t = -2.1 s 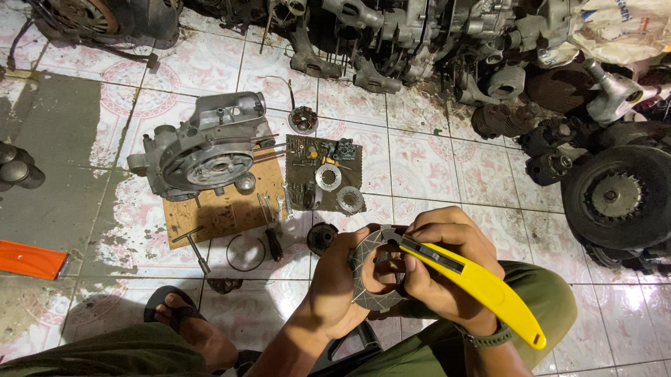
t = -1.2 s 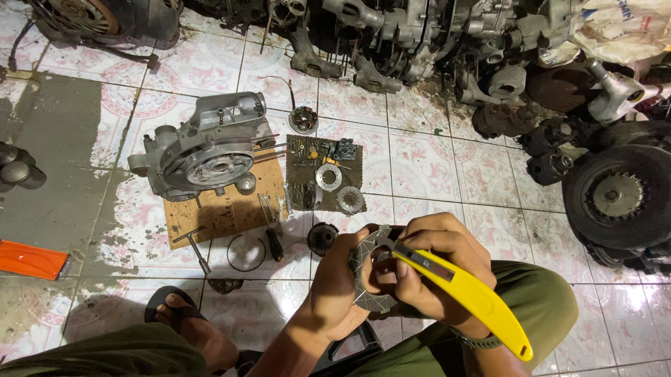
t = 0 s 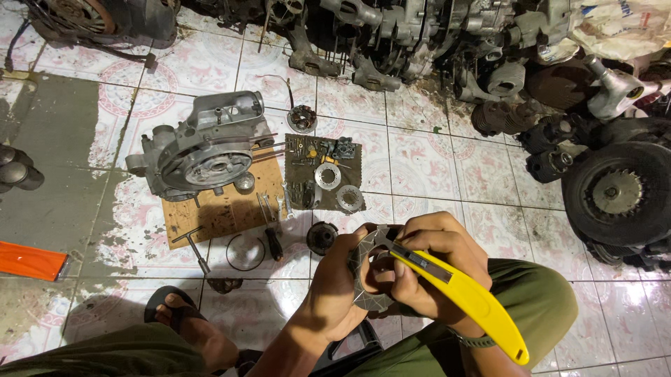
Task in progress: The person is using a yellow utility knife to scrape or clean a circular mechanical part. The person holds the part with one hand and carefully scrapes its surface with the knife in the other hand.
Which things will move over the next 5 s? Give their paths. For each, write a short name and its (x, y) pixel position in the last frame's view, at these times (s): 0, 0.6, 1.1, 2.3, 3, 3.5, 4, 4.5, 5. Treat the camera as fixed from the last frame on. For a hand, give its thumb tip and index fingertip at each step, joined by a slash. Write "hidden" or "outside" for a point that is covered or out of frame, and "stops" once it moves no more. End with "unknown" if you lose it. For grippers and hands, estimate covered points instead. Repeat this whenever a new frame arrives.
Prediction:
yellow utility knife: (464, 292) (468, 289) (468, 289) (471, 288) (470, 289) (506, 282) (531, 287) (511, 280) (468, 286)
dark grooved clutch friction disc: (382, 268) (382, 270) (383, 269) (383, 269) (383, 270) (388, 274) (393, 282) (378, 266) (378, 260)
left hand: (367, 237)/(393, 258) (368, 238)/(402, 247) (370, 237)/(397, 242) (370, 240)/(383, 254) (370, 240)/(387, 256) (368, 241)/(415, 252) (365, 229)/(421, 250) (343, 215)/(401, 233) (352, 225)/(390, 226)
right hand: (398, 263)/(407, 250) (402, 259)/(411, 246) (401, 262)/(410, 249) (404, 258)/(414, 247) (400, 262)/(412, 247) (436, 263)/(448, 245) (459, 268)/(471, 250) (455, 256)/(465, 239) (406, 258)/(421, 239)

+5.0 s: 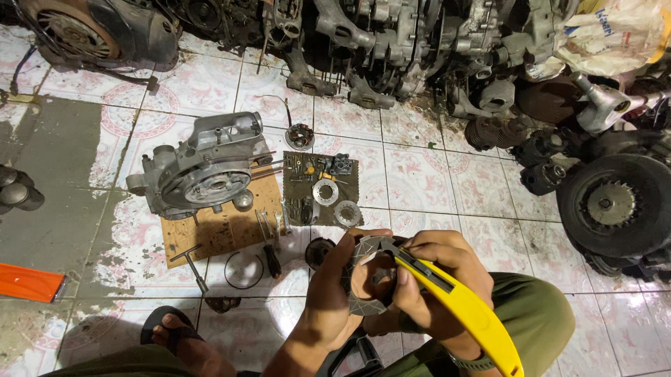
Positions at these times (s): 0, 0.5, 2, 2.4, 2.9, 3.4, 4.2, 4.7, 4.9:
yellow utility knife: (461, 302) (456, 300) (454, 304) (456, 303) (472, 301) (507, 314) (457, 303) (450, 305) (450, 305)
dark grooved clutch friction disc: (375, 276) (376, 277) (375, 278) (376, 278) (376, 278) (380, 291) (378, 277) stops
left hand: (349, 242)/(386, 243) (347, 245)/(384, 243) (347, 247)/(383, 244) (348, 244)/(385, 247) (351, 245)/(388, 247) (355, 251)/(408, 254) (350, 243)/(400, 246) stops
right hand: (402, 274)/(415, 256) (397, 271)/(410, 256) (391, 274)/(407, 258) (397, 272)/(411, 257) (412, 269)/(430, 258) (454, 289)/(472, 270) (404, 271)/(420, 263) (400, 273)/(413, 257) (401, 270)/(414, 258)

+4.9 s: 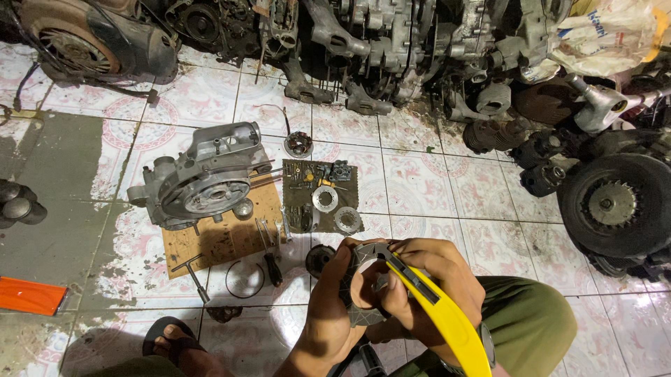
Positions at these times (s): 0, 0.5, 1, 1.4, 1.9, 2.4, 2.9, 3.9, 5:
yellow utility knife: (442, 310) (439, 312) (437, 311) (446, 306) (456, 304) (450, 306) (509, 309) (457, 313) (449, 317)
right hand: (394, 276)/(407, 264) (387, 281)/(401, 265) (386, 282)/(398, 266) (396, 274)/(406, 263) (395, 274)/(408, 262) (394, 276)/(405, 263) (453, 276)/(473, 261) (407, 297)/(411, 281) (400, 301)/(403, 282)

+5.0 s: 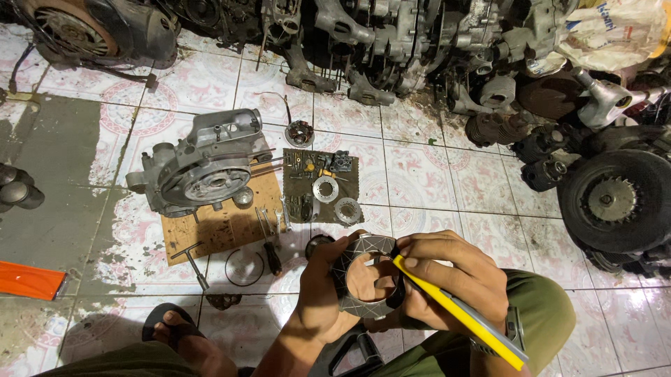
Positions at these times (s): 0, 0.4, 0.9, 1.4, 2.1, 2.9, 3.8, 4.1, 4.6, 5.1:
left hand: (348, 244)/(382, 244) (349, 243)/(371, 249) (353, 246)/(375, 252) (351, 247)/(378, 250) (355, 248)/(371, 261) (352, 249)/(375, 252) stops

